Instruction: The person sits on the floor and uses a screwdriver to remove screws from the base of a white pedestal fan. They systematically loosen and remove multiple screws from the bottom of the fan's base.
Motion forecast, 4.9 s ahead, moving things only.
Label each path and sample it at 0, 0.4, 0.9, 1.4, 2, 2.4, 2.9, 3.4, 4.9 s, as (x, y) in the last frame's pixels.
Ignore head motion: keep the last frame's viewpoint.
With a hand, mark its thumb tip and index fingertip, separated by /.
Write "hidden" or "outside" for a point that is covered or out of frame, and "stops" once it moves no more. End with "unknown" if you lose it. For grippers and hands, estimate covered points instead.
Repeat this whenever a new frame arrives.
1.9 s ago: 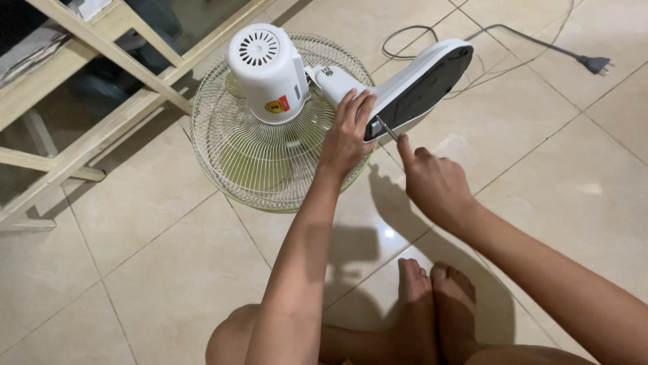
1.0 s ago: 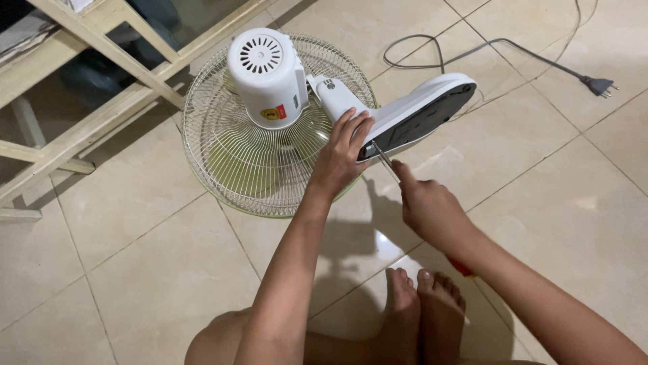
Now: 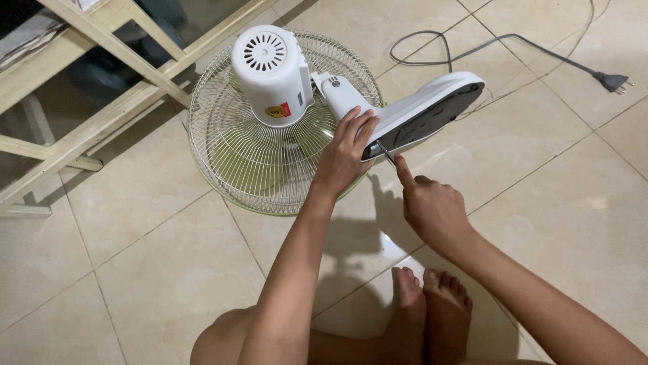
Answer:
red-handled screwdriver: (420, 203) (433, 213) (425, 211) (421, 220) (423, 217) (422, 218) (400, 213) (433, 255) (422, 212)
right hand: (412, 193)/(400, 157) (409, 174)/(384, 171) (403, 182)/(396, 158) (401, 180)/(383, 166) (401, 171)/(380, 171) (402, 159)/(390, 162) (414, 173)/(404, 167) (420, 224)/(401, 226) (418, 223)/(409, 184)

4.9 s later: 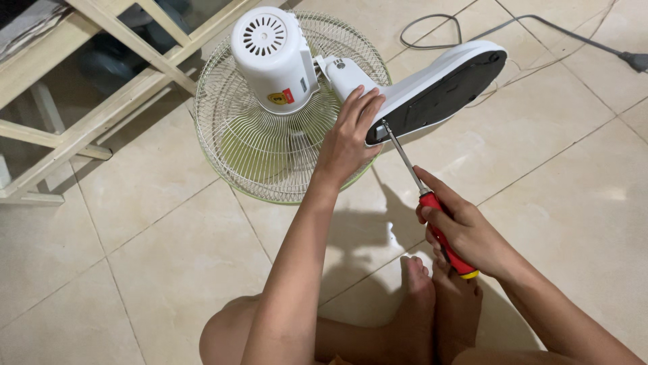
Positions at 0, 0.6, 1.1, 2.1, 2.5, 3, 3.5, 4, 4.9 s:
red-handled screwdriver: (429, 201) (433, 202) (433, 202) (439, 201) (439, 200) (445, 194) (433, 197) (427, 201) (433, 198)
right hand: (425, 212)/(416, 172) (427, 213)/(419, 173) (427, 211)/(418, 174) (442, 208)/(423, 173) (441, 211)/(422, 174) (441, 204)/(434, 163) (421, 213)/(432, 188) (429, 202)/(422, 185) (422, 206)/(422, 177)

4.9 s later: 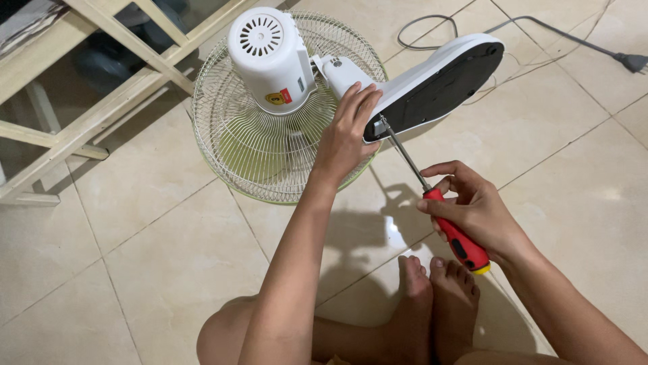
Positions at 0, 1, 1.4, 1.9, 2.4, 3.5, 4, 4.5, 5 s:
red-handled screwdriver: (433, 197) (434, 200) (453, 183) (409, 129) (413, 147) (419, 185) (426, 203) (419, 207) (419, 208)
small metal screw: (383, 119) (385, 121) (383, 118) (383, 121) (383, 131) (403, 186) stops
right hand: (422, 205)/(422, 176) (427, 203)/(419, 178) (423, 184)/(423, 183) (383, 126)/(394, 127) (390, 135)/(388, 133) (405, 187)/(409, 185) (424, 207)/(420, 181) (414, 207)/(402, 177) (415, 204)/(402, 178)

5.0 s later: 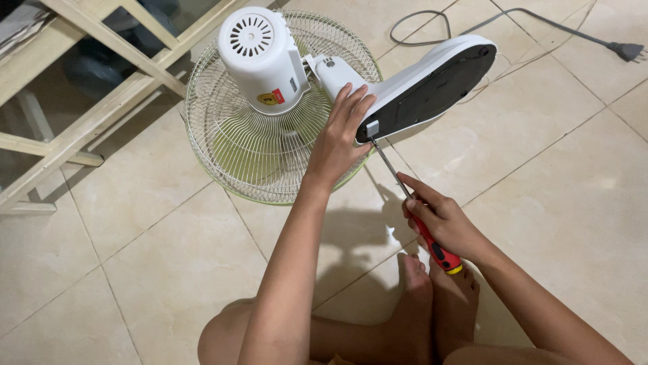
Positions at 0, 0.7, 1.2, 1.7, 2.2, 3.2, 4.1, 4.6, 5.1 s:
white fan with green blades: (330, 75) (330, 75) (330, 76) (330, 76) (330, 76) (329, 75) (315, 60) stops
red-handled screwdriver: (415, 206) (415, 205) (416, 205) (417, 205) (418, 205) (420, 200) (418, 184) (428, 184) (433, 172)
left hand: (372, 147)/(375, 96) (371, 146)/(376, 96) (370, 148)/(376, 96) (370, 147)/(376, 97) (370, 149)/(376, 98) (353, 140)/(372, 98) (367, 116)/(351, 54) (367, 109)/(345, 37) (368, 114)/(350, 41)
right hand: (411, 202)/(397, 176) (411, 202)/(399, 176) (411, 203)/(400, 175) (411, 205)/(400, 176) (412, 205)/(401, 176) (411, 182)/(385, 173) (408, 178)/(405, 138) (404, 162)/(387, 132) (411, 169)/(398, 131)

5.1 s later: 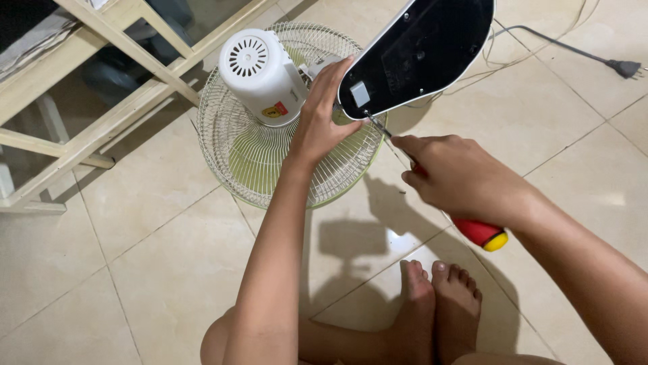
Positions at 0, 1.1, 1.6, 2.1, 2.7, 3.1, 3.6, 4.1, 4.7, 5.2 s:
red-handled screwdriver: (427, 178) (421, 178) (420, 175) (416, 179) (421, 162) (431, 182) (428, 162) (418, 191) (422, 192) (436, 159)
left hand: (368, 124)/(351, 56) (369, 122)/(349, 66) (371, 120)/(355, 67) (368, 120)/(349, 69) (373, 125)/(357, 70) (371, 124)/(354, 72) (370, 126)/(355, 74) (372, 131)/(359, 78) stops
right hand: (407, 175)/(395, 140) (411, 174)/(394, 139) (396, 152)/(389, 151) (391, 162)/(382, 148) (400, 142)/(391, 143) (415, 173)/(399, 145) (415, 142)/(398, 144) (405, 194)/(396, 151) (408, 178)/(406, 159) (407, 141)/(389, 151)

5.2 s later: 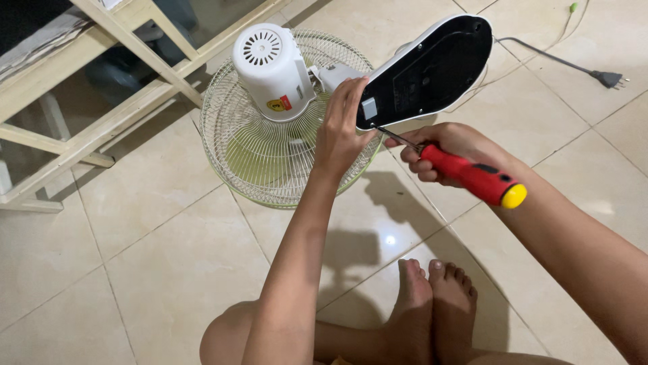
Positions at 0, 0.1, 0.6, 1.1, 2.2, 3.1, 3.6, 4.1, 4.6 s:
white fan with green blades: (329, 77) (329, 76) (330, 76) (332, 79) (328, 79) (331, 80) (330, 80) (342, 92) (343, 85)
red-handled screwdriver: (435, 156) (437, 161) (427, 187) (428, 185) (428, 179) (427, 193) (426, 193) (413, 214) (409, 217)
left hand: (376, 130)/(365, 79) (376, 131)/(366, 79) (375, 130)/(365, 79) (376, 132)/(369, 81) (376, 128)/(363, 83) (378, 131)/(368, 85) (371, 131)/(364, 88) (364, 149)/(377, 123) (384, 195)/(373, 191)
right hand: (408, 139)/(390, 148) (402, 143)/(386, 147) (396, 162)/(390, 146) (399, 155)/(396, 158) (395, 147)/(388, 145) (397, 162)/(398, 150) (392, 159)/(396, 149) (387, 182)/(390, 172) (386, 182)/(392, 173)

